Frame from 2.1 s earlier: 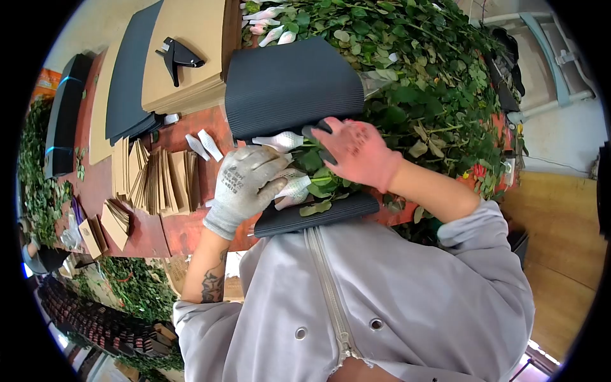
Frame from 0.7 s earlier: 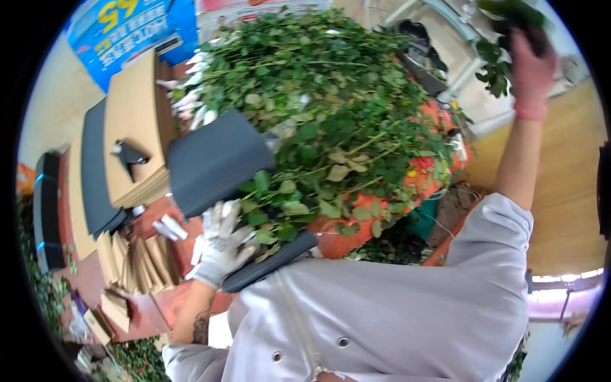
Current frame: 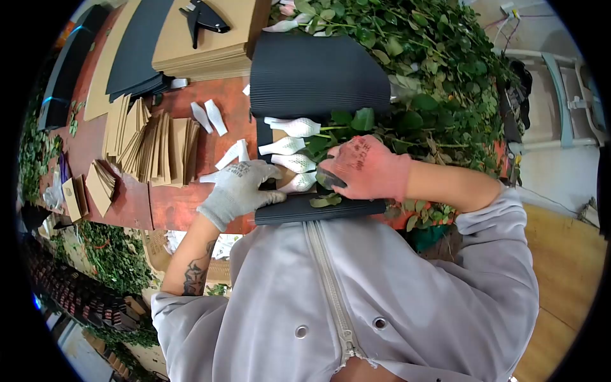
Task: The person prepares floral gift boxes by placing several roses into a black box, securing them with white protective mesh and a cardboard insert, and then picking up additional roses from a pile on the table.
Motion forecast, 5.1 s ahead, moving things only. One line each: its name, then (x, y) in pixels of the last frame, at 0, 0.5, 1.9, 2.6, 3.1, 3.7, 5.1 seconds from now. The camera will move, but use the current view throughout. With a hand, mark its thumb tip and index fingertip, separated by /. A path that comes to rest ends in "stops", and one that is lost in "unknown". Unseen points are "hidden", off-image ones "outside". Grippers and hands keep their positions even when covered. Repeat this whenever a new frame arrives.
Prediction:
bunch of pink roses: (329, 151) (323, 156) (320, 154) (314, 159) (309, 156) (315, 155) (326, 148)
white mesh sleeve: (299, 183) (289, 187) (153, 193) stops
white mesh sleeve: (296, 163) (296, 163) (296, 163) (285, 173) (238, 182) (195, 190) (195, 190)
left hand: (282, 195)/(278, 177) (267, 189)/(274, 184) (288, 201)/(296, 197) (274, 176)/(274, 168) (222, 171)/(223, 162) (263, 171)/(258, 169) (265, 173)/(269, 170)
right hand: (342, 190)/(336, 175) (322, 187)/(325, 172) (318, 181)/(317, 162) (314, 175)/(306, 166) (316, 175)/(308, 166) (322, 179)/(308, 157) (333, 157)/(326, 137)

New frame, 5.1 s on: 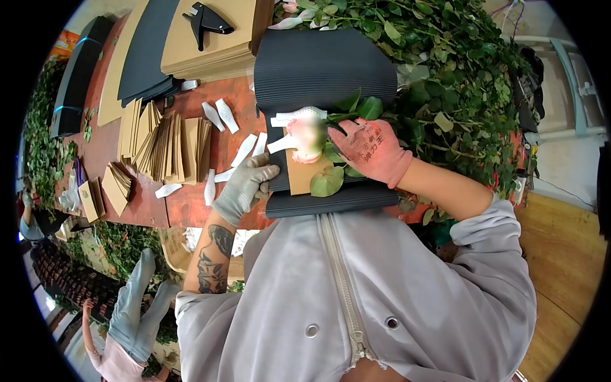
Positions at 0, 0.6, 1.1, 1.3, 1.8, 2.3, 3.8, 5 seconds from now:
bunch of pink roses: (336, 141) (338, 139) (342, 141) (338, 141) (338, 133) (395, 117) (349, 20) (349, 20)
brown cardboard insert: (302, 178) (302, 178) (302, 178) (302, 178) (302, 178) (302, 178) (308, 159) (306, 152)
left hand: (276, 168)/(280, 165) (279, 182)/(267, 151) (279, 183)/(267, 146) stops
right hand: (342, 150)/(334, 130) (329, 186)/(321, 181) (366, 174)/(360, 141) (363, 161)/(359, 126) (362, 141)/(357, 115) (411, 132)/(413, 108) (319, 150)/(318, 156) (325, 147)/(332, 144)

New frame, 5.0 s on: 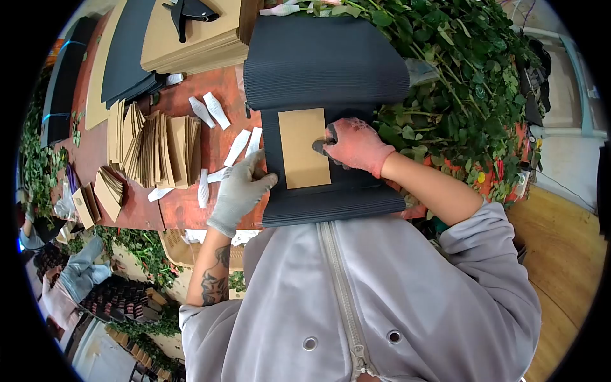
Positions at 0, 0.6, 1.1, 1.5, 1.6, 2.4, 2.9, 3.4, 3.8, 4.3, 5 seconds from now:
bunch of pink roses: (339, 6) (339, 6) (339, 6) (339, 6) (339, 6) (339, 6) (339, 6) (339, 6) (339, 6) outside hidden
black corrugated wrapping sheet: (325, 94) (325, 95) (325, 96) (323, 94) (321, 91) (327, 93) (323, 92) (325, 78) stops
left hand: (273, 178)/(266, 150) (290, 182)/(296, 155) (280, 173)/(273, 157) (274, 167)/(272, 159) (272, 165)/(271, 157) (279, 185)/(264, 198) (273, 153)/(259, 151) (273, 160)/(258, 150) (305, 185)/(308, 144) (305, 187)/(305, 147) (298, 185)/(307, 152)
right hand: (326, 143)/(333, 139) (318, 150)/(326, 136) (320, 137)/(325, 138) (309, 147)/(317, 144) (307, 148)/(310, 146) (337, 142)/(339, 147) (321, 144)/(332, 150) (319, 150)/(334, 143) (412, 0)/outside (403, 12)/outside unknown

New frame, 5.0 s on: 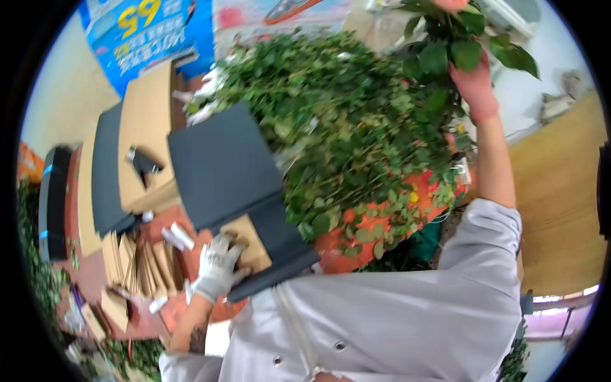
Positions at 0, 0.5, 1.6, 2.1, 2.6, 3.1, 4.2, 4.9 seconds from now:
bunch of pink roses: (451, 43) (259, 232) (259, 239) (259, 236) (255, 239) (251, 242) (254, 248) (251, 240)
brown cardboard insert: (248, 244) (258, 262) stops
white mesh sleeve: hidden hidden (218, 256) (218, 252) (218, 252) (218, 252) (235, 249) (196, 260)
left hand: (248, 271)/(244, 246) (194, 272)/(199, 267) (221, 262)/(218, 247) (222, 262)/(216, 249) (247, 279)/(248, 277) (247, 275)/(247, 268) (224, 255)/(222, 250) (256, 272)/(252, 265)
right hand: (437, 55)/(443, 35) (284, 225)/(266, 215) (292, 254)/(270, 247) (267, 258)/(265, 254) (264, 253)/(264, 250) (251, 255)/(245, 243) (259, 243)/(258, 239) (260, 240)/(253, 237)

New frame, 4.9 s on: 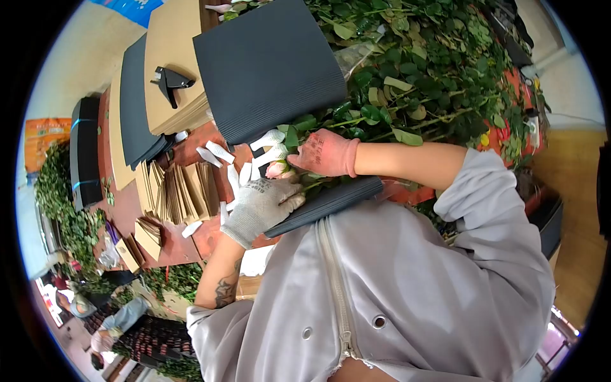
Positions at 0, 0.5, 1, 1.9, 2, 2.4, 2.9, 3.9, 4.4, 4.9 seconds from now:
white mesh sleeve: (272, 155) (272, 155) (272, 155) (234, 162) (207, 166) (169, 200) (169, 200) (169, 200) hidden hidden
white mesh sleeve: (268, 139) (268, 139) (268, 139) (268, 139) (268, 139) (268, 139) (268, 139) (270, 140) (266, 141) (234, 164)
left hand: (301, 200)/(297, 189) (292, 189)/(290, 177) (292, 192)/(291, 179) (230, 166)/(230, 159) (212, 174)/(212, 165) (286, 189)/(282, 171) (286, 185)/(281, 164) (252, 146)/(249, 149) (248, 150)/(246, 156) (255, 177)/(267, 158)
right hand: (309, 158)/(301, 155) (306, 171)/(300, 159) (301, 155)/(295, 143) (303, 151)/(296, 142) (304, 150)/(298, 141) (303, 155)/(293, 142) (295, 149)/(284, 140) (293, 137)/(284, 127) stops

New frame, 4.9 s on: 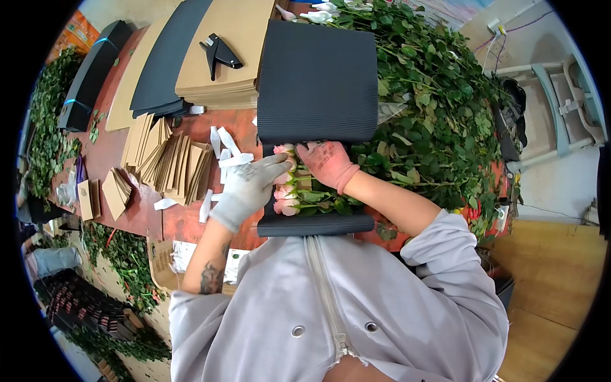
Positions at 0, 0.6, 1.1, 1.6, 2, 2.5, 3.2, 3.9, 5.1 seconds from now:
bunch of pink roses: (305, 181) (303, 180) (302, 179) (300, 174) (299, 173) (301, 175) (320, 171) (304, 174) (298, 168)
left hand: (269, 177)/(289, 164) (275, 172)/(283, 164) (285, 180)/(283, 164) (285, 194)/(280, 166) (284, 194)/(282, 164) (220, 214)/(214, 201) (226, 227)/(223, 218) (224, 227)/(217, 216) (321, 210)/(300, 179)
right hand: (309, 157)/(304, 147) (307, 184)/(309, 179) (304, 199)/(309, 187) (289, 205)/(288, 185) (286, 207)/(297, 193) (306, 210)/(308, 200) (326, 213)/(320, 196) (311, 211)/(312, 200) (300, 168)/(299, 166)

